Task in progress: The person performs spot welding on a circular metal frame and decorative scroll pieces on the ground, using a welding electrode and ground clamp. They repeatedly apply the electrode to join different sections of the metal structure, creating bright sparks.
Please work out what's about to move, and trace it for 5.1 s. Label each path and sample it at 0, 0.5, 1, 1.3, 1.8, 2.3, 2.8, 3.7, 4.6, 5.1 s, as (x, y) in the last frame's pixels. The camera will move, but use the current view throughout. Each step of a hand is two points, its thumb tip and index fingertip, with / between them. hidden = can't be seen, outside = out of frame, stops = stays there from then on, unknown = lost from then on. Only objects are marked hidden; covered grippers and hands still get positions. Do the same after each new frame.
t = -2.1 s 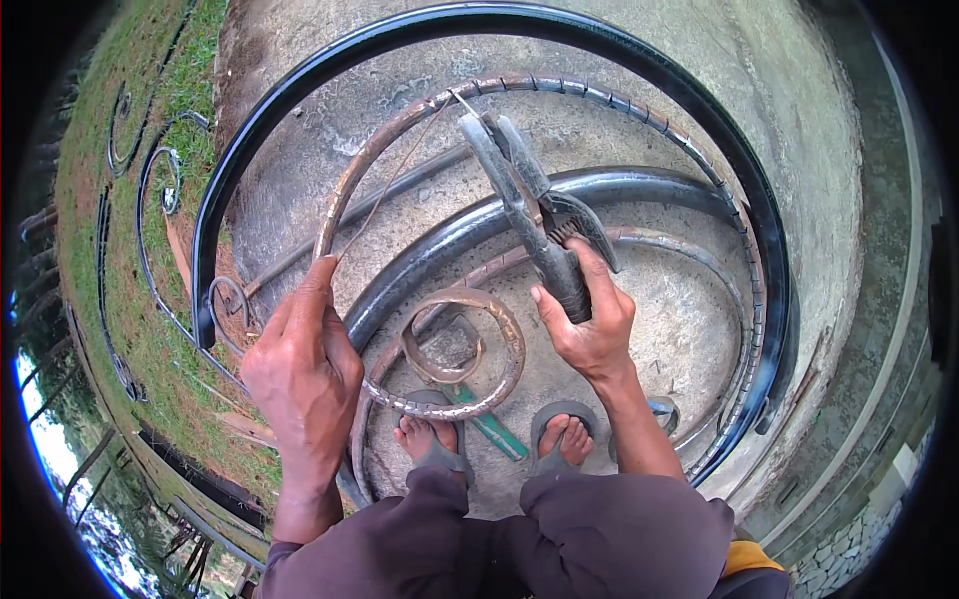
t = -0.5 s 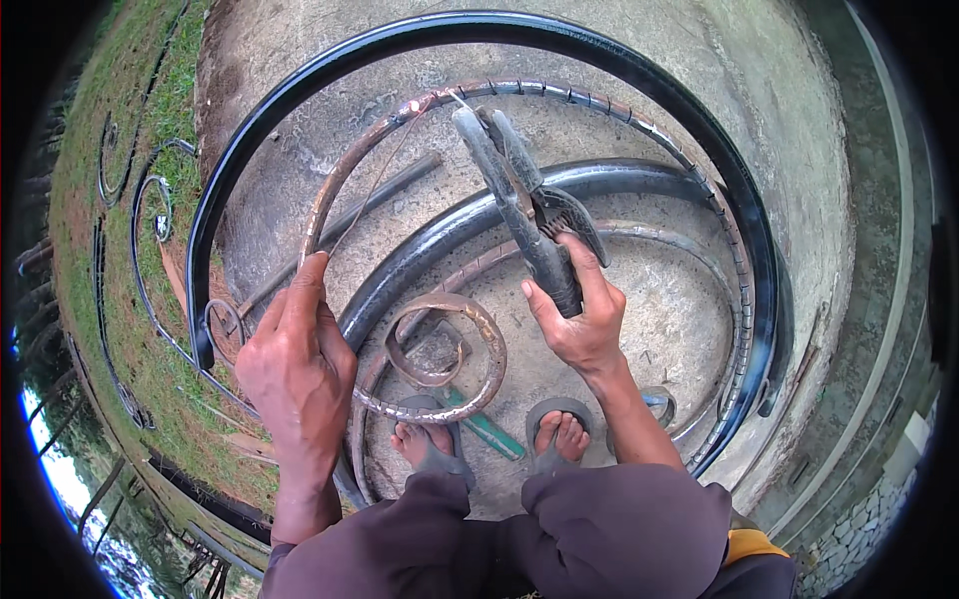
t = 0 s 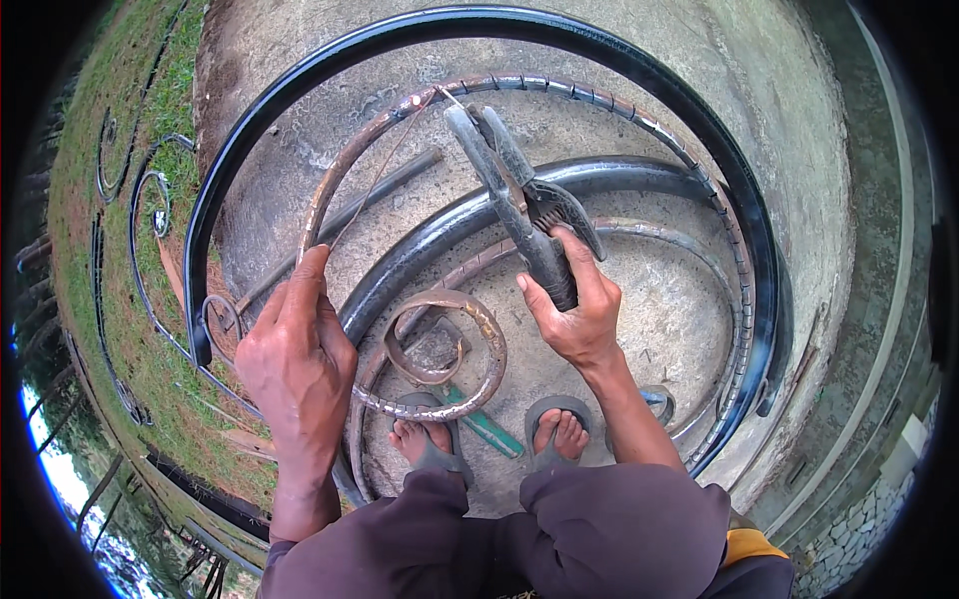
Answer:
right hand: (523, 277)/(555, 225) (521, 280)/(553, 228) (529, 283)/(564, 229) (521, 279)/(553, 226) (519, 277)/(552, 224) (519, 277)/(550, 224) (517, 276)/(550, 225) (523, 284)/(538, 234) (512, 281)/(544, 227) (514, 284)/(546, 230)

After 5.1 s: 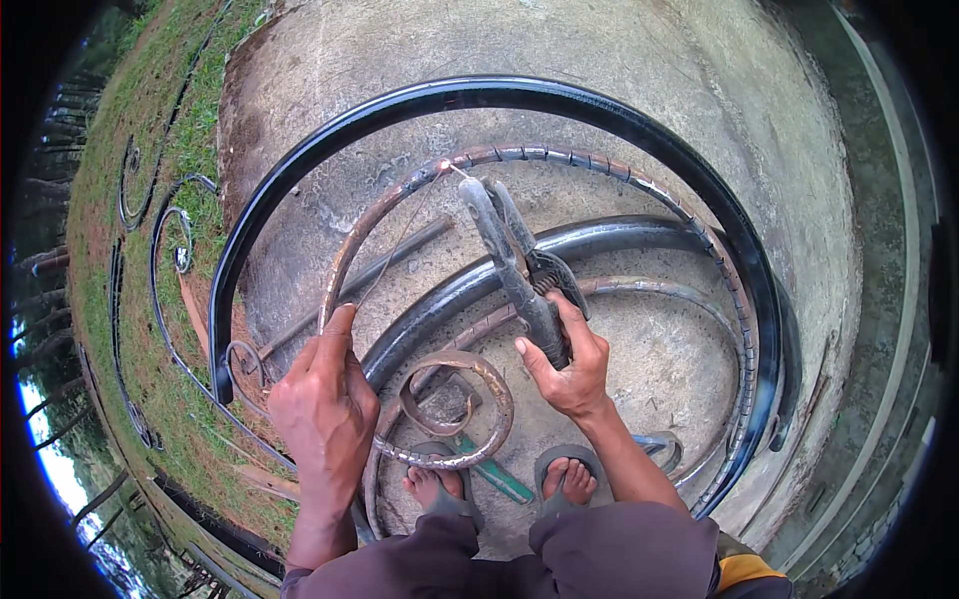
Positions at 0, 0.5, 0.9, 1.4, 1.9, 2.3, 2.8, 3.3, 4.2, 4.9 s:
black welding electrode holder: (524, 274) (518, 273) (520, 272) (519, 265) (520, 270) (529, 276) (524, 281) (575, 301) (781, 448) (725, 413)
thin metal filler rod: (396, 244) (395, 244) (396, 242) (395, 243) (384, 264) (381, 264) (382, 283) hidden hidden hidden
left hand: (343, 352)/(346, 307) (343, 351)/(346, 304) (343, 350)/(345, 305) (344, 347)/(343, 309) (327, 366)/(329, 338) (326, 377)/(335, 355) (335, 400)/(330, 362) (330, 394)/(329, 350) (655, 592)/(675, 589) (618, 579)/(658, 570)
right hand: (520, 342)/(550, 291) (518, 339)/(547, 289) (524, 339)/(551, 288) (526, 332)/(553, 279) (521, 337)/(551, 286) (522, 335)/(538, 290) (516, 329)/(532, 286) (551, 353)/(572, 312) (689, 474)/(715, 449) (690, 446)/(730, 427)

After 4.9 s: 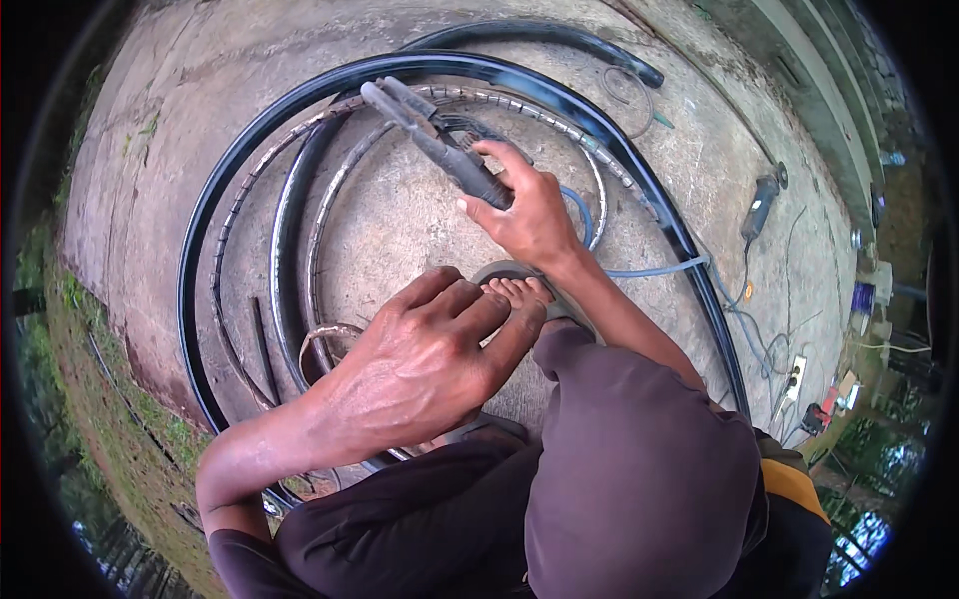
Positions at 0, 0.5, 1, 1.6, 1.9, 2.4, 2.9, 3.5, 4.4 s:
black welding electrode holder: (450, 153) (473, 138) (488, 134) (445, 191) (335, 261) (294, 274) (293, 277) (294, 271) (295, 261)
left hand: (500, 354)/(531, 306) (500, 311)/(490, 295) (463, 305)/(471, 270) (283, 306)/(264, 270) (268, 394)/(243, 384) (274, 411)/(281, 393) (288, 419)/(292, 400) (291, 422)/(292, 402) (303, 415)/(269, 386)
right hand: (468, 200)/(482, 148) (485, 178)/(501, 136) (504, 171)/(515, 130) (478, 237)/(473, 186) (378, 286)/(354, 244) (330, 294)/(309, 259) (328, 296)/(307, 261) unknown

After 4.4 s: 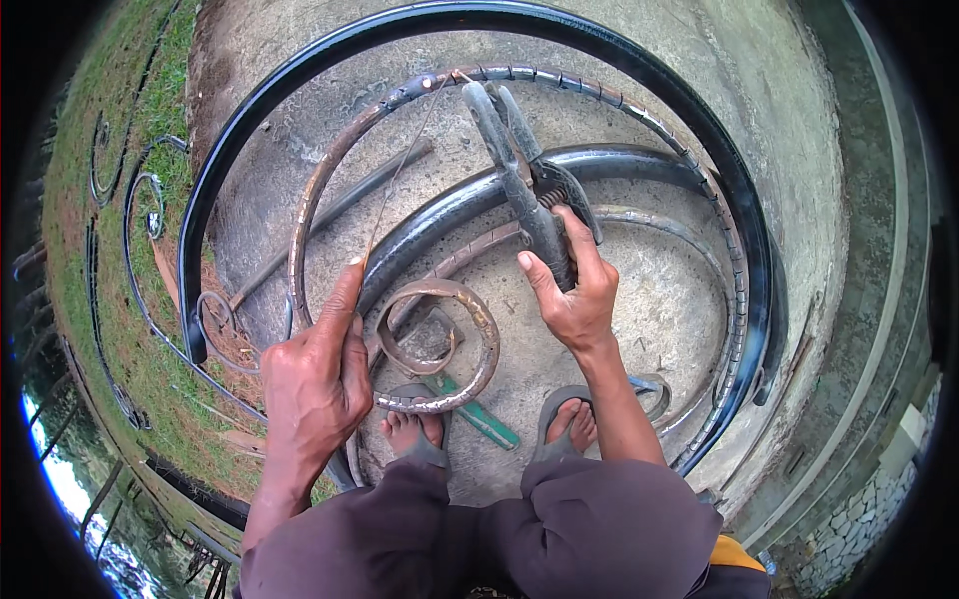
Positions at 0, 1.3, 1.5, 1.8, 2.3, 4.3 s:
thin metal filler rod: (397, 171) (400, 173) (387, 195) (397, 174) (397, 173) (429, 157)
left hand: (350, 332)/(354, 260) (352, 341)/(354, 267) (350, 339)/(352, 266) (353, 341)/(352, 266) (350, 341)/(351, 268) (363, 327)/(374, 246)

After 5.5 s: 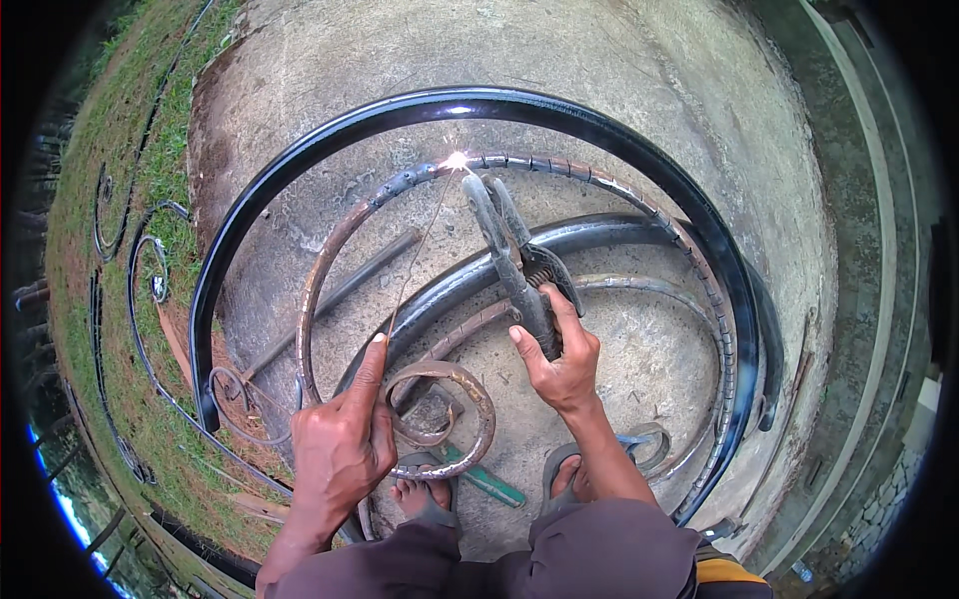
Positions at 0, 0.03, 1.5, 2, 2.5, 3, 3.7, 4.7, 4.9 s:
black welding electrode holder: (520, 267) (520, 266) (533, 263) (533, 267) (563, 268) (558, 270) (545, 268) stops
thin metal filler rod: (418, 252) (419, 251) (441, 242) (441, 250) (458, 242) (466, 246) (463, 242) stops
left hand: (373, 410)/(376, 334) (373, 409)/(376, 334) (390, 398)/(397, 322) (394, 405)/(397, 324) (398, 401)/(410, 323) (401, 401)/(416, 322) (407, 395)/(417, 316) stops
right hand: (514, 331)/(545, 286) (513, 331)/(545, 285) (523, 327)/(555, 285) (522, 327)/(555, 286) (546, 332)/(579, 296) (541, 330)/(575, 293) (532, 329)/(565, 291) (537, 329)/(571, 288) (535, 325)/(569, 285)

